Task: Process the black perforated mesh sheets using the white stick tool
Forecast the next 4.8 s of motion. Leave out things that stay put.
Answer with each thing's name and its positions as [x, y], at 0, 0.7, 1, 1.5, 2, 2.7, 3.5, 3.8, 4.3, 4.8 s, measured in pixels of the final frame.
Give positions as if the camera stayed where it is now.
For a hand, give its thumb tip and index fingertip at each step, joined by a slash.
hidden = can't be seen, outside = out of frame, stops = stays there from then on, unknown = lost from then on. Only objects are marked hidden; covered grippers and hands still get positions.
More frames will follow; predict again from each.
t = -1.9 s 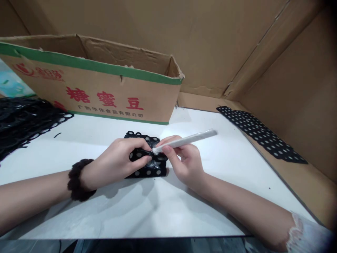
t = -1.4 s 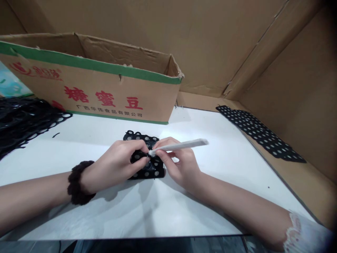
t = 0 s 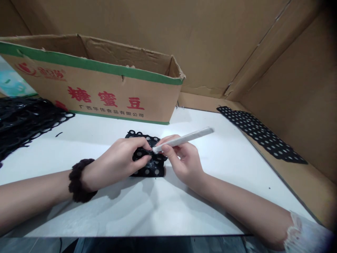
right hand: [164, 146]/[159, 151] [162, 147]/[158, 152] [165, 145]/[161, 149] [163, 147]/[158, 151] [162, 147]/[159, 152] [160, 149]/[157, 153] [161, 149]/[157, 153] [158, 152]/[156, 156] [162, 146]/[159, 150] [164, 146]/[159, 150]

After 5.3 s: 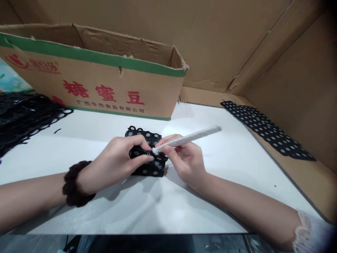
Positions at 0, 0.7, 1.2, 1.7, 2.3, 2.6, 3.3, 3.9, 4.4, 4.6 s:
white stick tool: [186, 139] [192, 141] [191, 149] [196, 171] [194, 184] [193, 186] [196, 167] [194, 169] [192, 164] [191, 164]
left hand: [153, 155]/[148, 154] [156, 158]/[151, 154] [151, 155]/[149, 153] [147, 158]/[149, 155] [149, 158]/[149, 156] [148, 159]/[149, 157] [149, 161]/[146, 163] stops
right hand: [163, 146]/[160, 150] [165, 147]/[162, 149] [163, 153]/[160, 155] [163, 163]/[160, 161] [167, 170]/[159, 162] [167, 171]/[159, 165] [162, 162]/[160, 163] [160, 164]/[157, 164] [158, 163]/[156, 163] [158, 162]/[155, 163]

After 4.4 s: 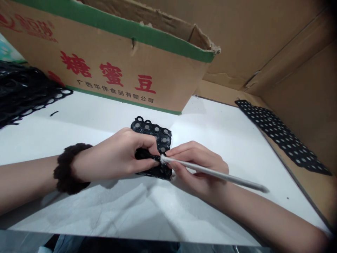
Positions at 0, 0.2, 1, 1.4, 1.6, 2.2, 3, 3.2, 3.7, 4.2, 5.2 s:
white stick tool: [213, 173] [212, 172] [210, 168] [208, 162] [210, 162] [209, 162] [162, 210] [145, 203] [139, 220] [132, 241] [144, 251]
black perforated mesh sheet: [152, 149] [152, 149] [152, 149] [152, 149] [153, 149] [155, 152] [126, 183] [118, 191] [112, 202] [113, 201] [114, 199]
left hand: [157, 161]/[152, 163] [156, 161]/[152, 162] [154, 158]/[152, 160] [155, 160]/[153, 159] [158, 160]/[157, 157] [155, 167]/[150, 158] [100, 237]/[100, 243] outside/[101, 246] outside outside outside
right hand: [170, 165]/[169, 165] [170, 164]/[167, 164] [169, 161]/[165, 163] [171, 155]/[172, 166] [174, 154]/[177, 167] [173, 158]/[181, 170] [126, 220]/[141, 237] [114, 224]/[125, 231] [111, 239]/[120, 247] [104, 252]/outside outside

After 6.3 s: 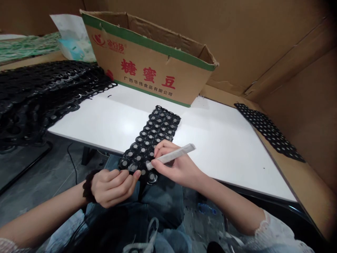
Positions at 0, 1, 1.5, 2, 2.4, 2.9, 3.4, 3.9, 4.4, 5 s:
white stick tool: [171, 156] [175, 164] [179, 176] [171, 198] [161, 198] [189, 173] [185, 192] [170, 207] [177, 197] [205, 183]
black perforated mesh sheet: [151, 142] [151, 142] [151, 142] [150, 142] [151, 142] [150, 144] [150, 145] [149, 145] [148, 147] [164, 134]
left hand: [134, 171]/[134, 180] [141, 175]/[139, 185] [143, 170]/[136, 189] [142, 172]/[135, 190] [140, 173]/[134, 194] [141, 170]/[134, 191] [149, 176]/[139, 192] [150, 176]/[144, 194] [149, 177]/[145, 192] [159, 132]/[160, 124]
right hand: [153, 161]/[161, 170] [154, 166]/[160, 174] [157, 170]/[157, 174] [152, 178]/[151, 175] [148, 172]/[149, 173] [166, 171]/[170, 178] [164, 181]/[162, 181] [154, 179]/[154, 180] [156, 176]/[156, 181] [183, 159]/[179, 162]

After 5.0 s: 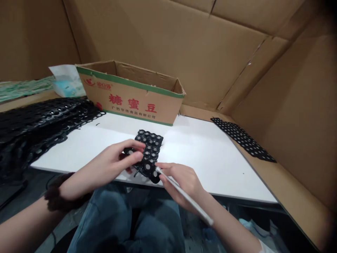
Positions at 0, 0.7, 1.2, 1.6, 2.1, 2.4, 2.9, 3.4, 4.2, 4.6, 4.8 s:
white stick tool: [184, 195] [247, 142] [197, 131] [196, 141] [195, 143] [195, 145] [190, 146] [188, 144] [183, 140] stops
black perforated mesh sheet: [146, 155] [164, 144] [161, 141] [160, 139] [160, 139] [158, 140] stops
left hand: [141, 154]/[144, 146] [164, 140]/[164, 139] [158, 138]/[161, 136] [155, 143]/[161, 137] [155, 145]/[161, 138] [158, 149]/[163, 145] [159, 150]/[158, 136] [158, 148]/[156, 141] [157, 141]/[157, 134] [153, 143]/[156, 140] [154, 142]/[156, 141]
right hand: [164, 176]/[161, 179] [223, 133]/[219, 140] [179, 126]/[178, 132] [180, 139]/[177, 139] [178, 141]/[174, 141] [175, 144]/[172, 142] [170, 145]/[169, 141] [169, 144]/[167, 141] [167, 138]/[166, 141] [165, 140]/[164, 143] [167, 141]/[164, 141]

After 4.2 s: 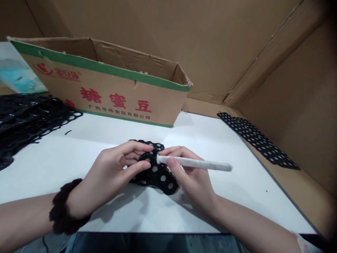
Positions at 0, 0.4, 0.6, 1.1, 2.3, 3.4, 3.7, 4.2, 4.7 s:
white stick tool: [194, 163] [194, 166] [200, 172] [204, 177] [202, 178] [206, 167] [207, 166] [206, 173] [210, 179]
left hand: [151, 163]/[152, 149] [146, 165]/[151, 158] [148, 165]/[150, 162] [147, 170]/[149, 164] [145, 173]/[147, 171] [148, 165]/[150, 156] [150, 170]/[153, 163] [147, 170]/[152, 167] [148, 172]/[150, 168]
right hand: [168, 159]/[166, 164] [165, 164]/[163, 168] [168, 168]/[163, 169] [168, 171]/[163, 171] [165, 171]/[160, 175] [174, 162]/[174, 170] [176, 163]/[174, 172] [171, 168]/[165, 171] [173, 171]/[166, 171]

